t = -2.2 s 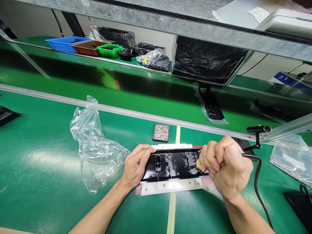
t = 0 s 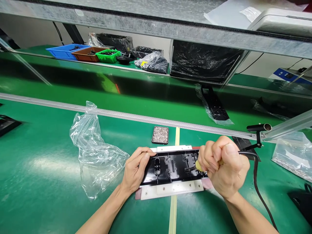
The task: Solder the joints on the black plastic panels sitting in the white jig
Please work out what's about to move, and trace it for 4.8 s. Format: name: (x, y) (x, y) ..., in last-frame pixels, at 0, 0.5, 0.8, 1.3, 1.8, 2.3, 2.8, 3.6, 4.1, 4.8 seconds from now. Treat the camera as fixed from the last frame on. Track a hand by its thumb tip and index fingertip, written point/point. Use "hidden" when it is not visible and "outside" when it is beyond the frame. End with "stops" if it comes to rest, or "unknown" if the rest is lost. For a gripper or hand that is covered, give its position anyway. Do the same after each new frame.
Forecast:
right hand: (224, 139)/(221, 162) (224, 140)/(220, 163) (225, 140)/(220, 163) (227, 140)/(222, 162) (229, 140)/(222, 162) (230, 140)/(223, 162) (229, 141)/(223, 165) stops

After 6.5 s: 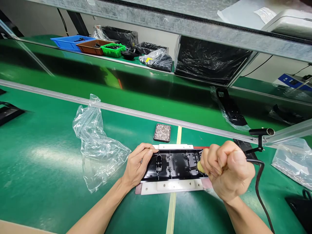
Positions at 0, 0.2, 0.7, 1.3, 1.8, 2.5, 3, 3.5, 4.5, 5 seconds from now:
yellow-handled soldering iron: (200, 167) (200, 167) (200, 167) (200, 167) (200, 166) (193, 166) (191, 166) (192, 167) stops
left hand: (150, 152)/(158, 152) (150, 151)/(159, 152) (150, 152)/(158, 152) (150, 151)/(159, 151) (150, 151)/(159, 151) (144, 151)/(152, 151) stops
right hand: (231, 146)/(223, 168) (231, 146)/(223, 168) (232, 145)/(222, 168) (231, 145)/(222, 168) (230, 145)/(222, 167) (213, 147)/(206, 165) (210, 147)/(203, 164) (212, 148)/(205, 165) (214, 147)/(207, 167) (215, 147)/(209, 166)

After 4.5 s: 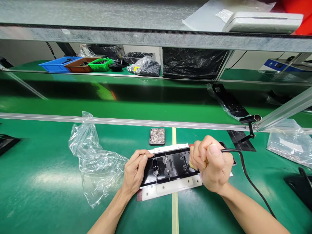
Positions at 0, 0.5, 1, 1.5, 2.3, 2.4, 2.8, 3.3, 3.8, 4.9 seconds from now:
right hand: (208, 142)/(206, 162) (210, 142)/(208, 161) (211, 140)/(209, 161) (211, 140)/(210, 160) (212, 140)/(210, 161) (212, 140)/(210, 161) (213, 140)/(210, 160) (214, 141)/(212, 162) (216, 141)/(214, 164) (215, 142)/(214, 164)

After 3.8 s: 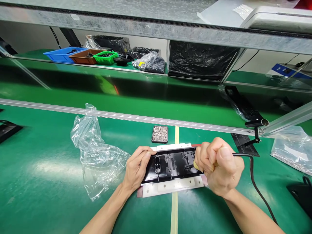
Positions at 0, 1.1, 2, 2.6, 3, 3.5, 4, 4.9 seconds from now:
right hand: (219, 144)/(215, 166) (219, 144)/(215, 166) (220, 143)/(216, 165) (219, 142)/(216, 164) (221, 142)/(217, 163) (222, 140)/(218, 161) stops

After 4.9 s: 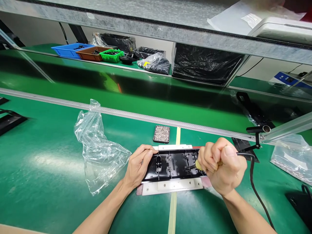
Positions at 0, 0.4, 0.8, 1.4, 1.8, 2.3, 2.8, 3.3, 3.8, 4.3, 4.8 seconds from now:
yellow-handled soldering iron: (199, 165) (199, 165) (198, 164) (199, 166) (199, 166) (208, 156) (201, 154) (200, 153) (198, 153) (196, 153) (193, 152)
right hand: (222, 142)/(219, 163) (222, 142)/(219, 163) (218, 143)/(217, 161) (221, 147)/(219, 166) (225, 150)/(223, 170) (241, 128)/(235, 151) (230, 131)/(223, 152) (225, 131)/(218, 151) (221, 132)/(215, 151) (215, 131)/(213, 151) (207, 126)/(202, 144)

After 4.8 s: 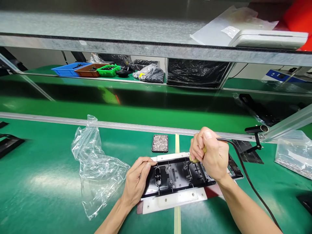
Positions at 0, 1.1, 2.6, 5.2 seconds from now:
right hand: (205, 130)/(203, 149) (195, 131)/(194, 148) unknown

